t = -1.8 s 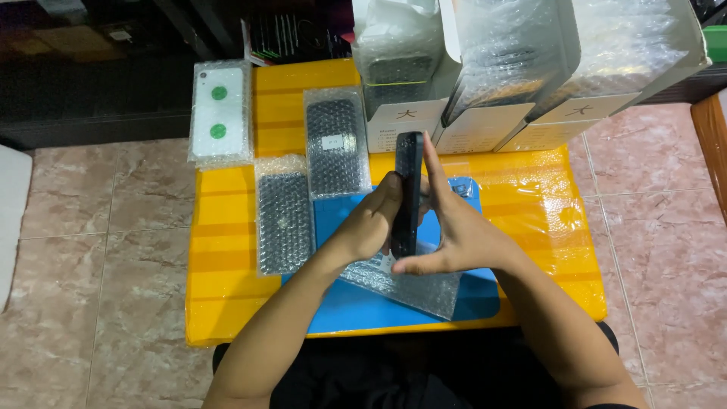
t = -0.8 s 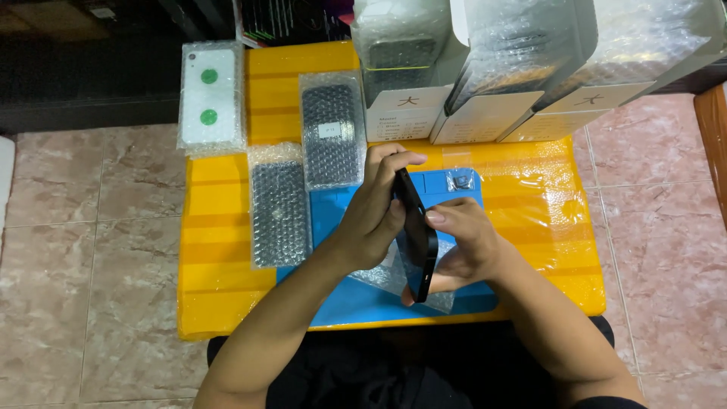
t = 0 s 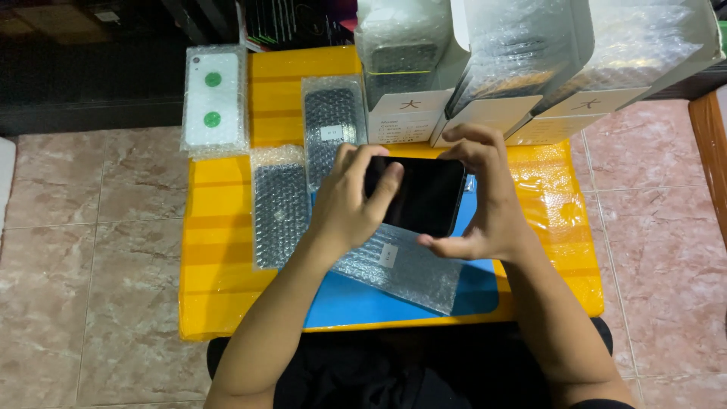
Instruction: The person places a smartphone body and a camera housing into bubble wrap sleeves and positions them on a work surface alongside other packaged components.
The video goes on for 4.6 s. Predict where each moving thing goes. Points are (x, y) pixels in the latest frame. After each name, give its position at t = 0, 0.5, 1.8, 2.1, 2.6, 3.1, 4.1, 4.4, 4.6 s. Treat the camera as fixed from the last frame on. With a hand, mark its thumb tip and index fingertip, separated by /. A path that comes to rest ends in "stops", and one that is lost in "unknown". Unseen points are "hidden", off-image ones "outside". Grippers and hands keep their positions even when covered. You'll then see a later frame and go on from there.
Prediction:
black phone housing: (407, 195) (373, 200) (385, 236) (405, 201) (419, 183) (408, 194) (405, 195) (403, 193) (392, 197)
left hand: (402, 170)/(389, 157) (329, 134)/(350, 128) (370, 200)/(389, 205) (356, 167)/(363, 152) (405, 197)/(375, 124) (395, 193)/(380, 161) (393, 189)/(384, 169) (394, 186)/(385, 169) (395, 176)/(381, 176)
right hand: (411, 237)/(444, 153) (396, 244)/(385, 163) (389, 249)/(370, 194) (401, 228)/(393, 233) (415, 197)/(429, 198) (404, 211)/(419, 216) (405, 207)/(419, 226) (402, 204)/(415, 225) (399, 210)/(411, 227)

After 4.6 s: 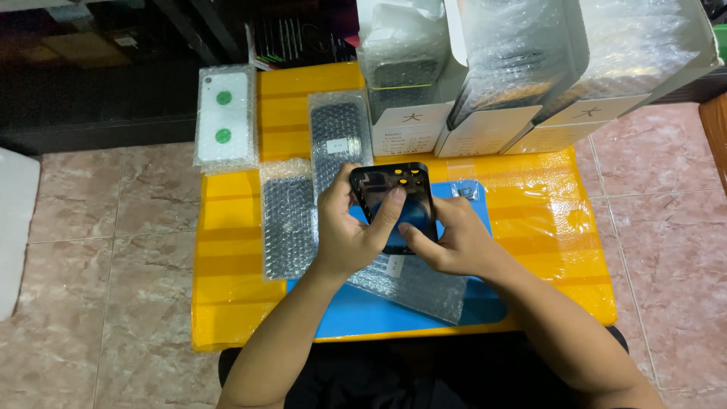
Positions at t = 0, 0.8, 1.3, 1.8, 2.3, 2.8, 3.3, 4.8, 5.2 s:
black phone housing: (396, 208) (395, 205) (399, 214) (406, 226) (411, 234) (402, 203) (423, 189) (423, 181) (428, 181)
left hand: (398, 187)/(385, 187) (394, 186)/(381, 193) (418, 199)/(400, 195) (415, 215)/(402, 219) (416, 236)/(409, 210) (387, 182)/(389, 167) (427, 219)/(411, 180) (416, 243)/(424, 198) (418, 237)/(423, 199)
right hand: (403, 220)/(416, 237) (398, 219)/(411, 232) (400, 225)/(419, 244) (401, 236)/(424, 261) (414, 238)/(426, 244) (420, 238)/(427, 242) (440, 219)/(439, 225) (442, 208)/(445, 216) (441, 204)/(445, 213)

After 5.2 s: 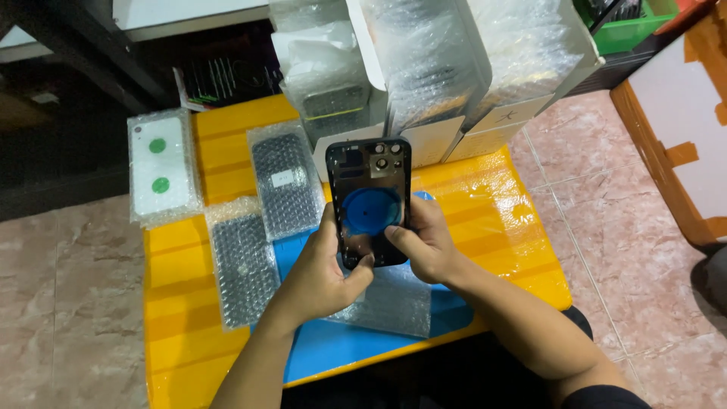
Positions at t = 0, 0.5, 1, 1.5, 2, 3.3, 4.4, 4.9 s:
black phone housing: (370, 204) (369, 170) (366, 170) (354, 179) (352, 183) (417, 189) (463, 130) (429, 157)
bubble wrap sleeve: (375, 301) (375, 301) (375, 301) (375, 301) (375, 301) (375, 301) (333, 220) (320, 222)
left hand: (370, 261)/(369, 222) (354, 228)/(346, 188) (349, 222)/(348, 186) (351, 234)/(341, 203) (349, 231)/(347, 204) (371, 289)/(358, 185) (386, 242)/(331, 182) (384, 237)/(320, 179)
right hand: (388, 224)/(392, 233) (382, 202)/(382, 170) (382, 201)/(382, 166) (376, 207)/(371, 179) (375, 212)/(369, 190) (428, 178)/(443, 123) (485, 141)/(545, 122) (455, 161)/(504, 127)

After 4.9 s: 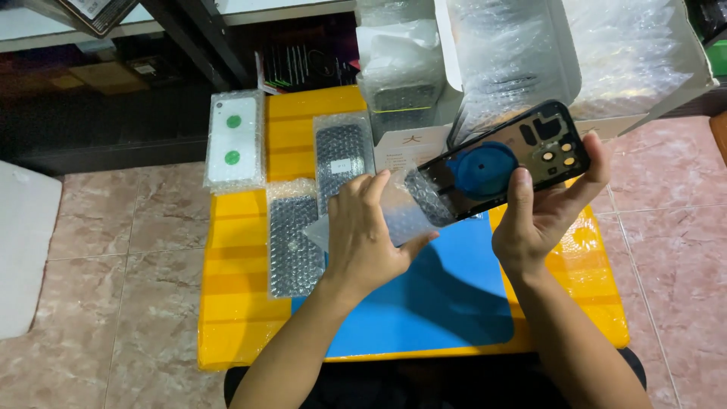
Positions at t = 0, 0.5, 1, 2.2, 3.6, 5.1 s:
black phone housing: (500, 165) (414, 194) (390, 187) (396, 195) (408, 206) (399, 196)
small clear bag of black parts: (467, 211) (467, 211) (467, 211) (475, 211) (438, 191) hidden
left hand: (438, 238)/(385, 173) (430, 228)/(374, 168) (422, 220)/(358, 164) (424, 227)/(372, 167) (431, 230)/(396, 172) (427, 218)/(382, 166)
right hand: (527, 172)/(591, 143) (453, 210)/(480, 164) (499, 173)/(487, 170) (476, 203)/(479, 188) (442, 188)/(450, 186) (445, 194)/(426, 181)

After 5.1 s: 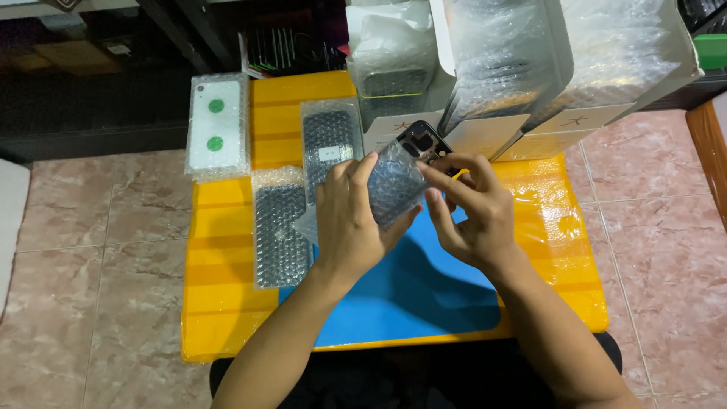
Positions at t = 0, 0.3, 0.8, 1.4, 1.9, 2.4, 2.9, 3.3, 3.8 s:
black phone housing: (392, 182) (397, 183) (367, 201) (259, 205) (288, 233) (285, 232) (289, 223) (272, 122) (276, 118)
bubble wrap sleeve: (366, 195) (370, 198) (364, 201) (258, 199) (286, 229) (285, 229) (288, 220) (271, 116) (275, 116)
left hand: (420, 205)/(375, 151) (426, 215)/(379, 153) (417, 225)/(369, 150) (229, 147)/(238, 149) (263, 192)/(257, 170) (320, 164)/(290, 142) (318, 161)/(303, 160) (258, 140)/(247, 131) (264, 135)/(240, 118)
right hand: (438, 180)/(420, 166) (460, 172)/(477, 123) (414, 212)/(408, 183) (408, 215)/(400, 205) (397, 223)/(393, 216) (375, 235)/(366, 207) (382, 227)/(365, 189) (372, 231)/(356, 190) (363, 230)/(350, 193)

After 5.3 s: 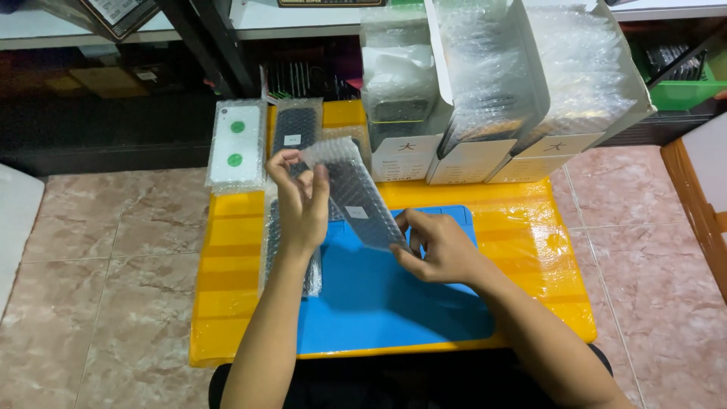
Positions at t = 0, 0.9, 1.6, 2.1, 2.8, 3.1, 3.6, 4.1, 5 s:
dark blue phone housing: (354, 199) (403, 209) (398, 208) (405, 215) (503, 181) (534, 175) (512, 166) (447, 216) (416, 200)
bubble wrap sleeve: (351, 194) (411, 207) (402, 207) (410, 214) (412, 211) (413, 215) (434, 247) (431, 261) (431, 261)
left hand: (321, 172)/(300, 159) (419, 242)/(413, 182) (406, 224)/(416, 186) (409, 240)/(426, 197) (421, 260)/(412, 183) (420, 271)/(408, 185) (436, 301)/(448, 221) (364, 202)/(400, 187) (397, 232)/(399, 212)
right hand: (396, 247)/(392, 234) (450, 192)/(444, 194) (434, 211)/(440, 200) (430, 224)/(438, 214) (566, 157)/(562, 162) (594, 141)/(582, 152) (533, 137)/(519, 145) (490, 165)/(482, 179) (456, 205)/(440, 184)

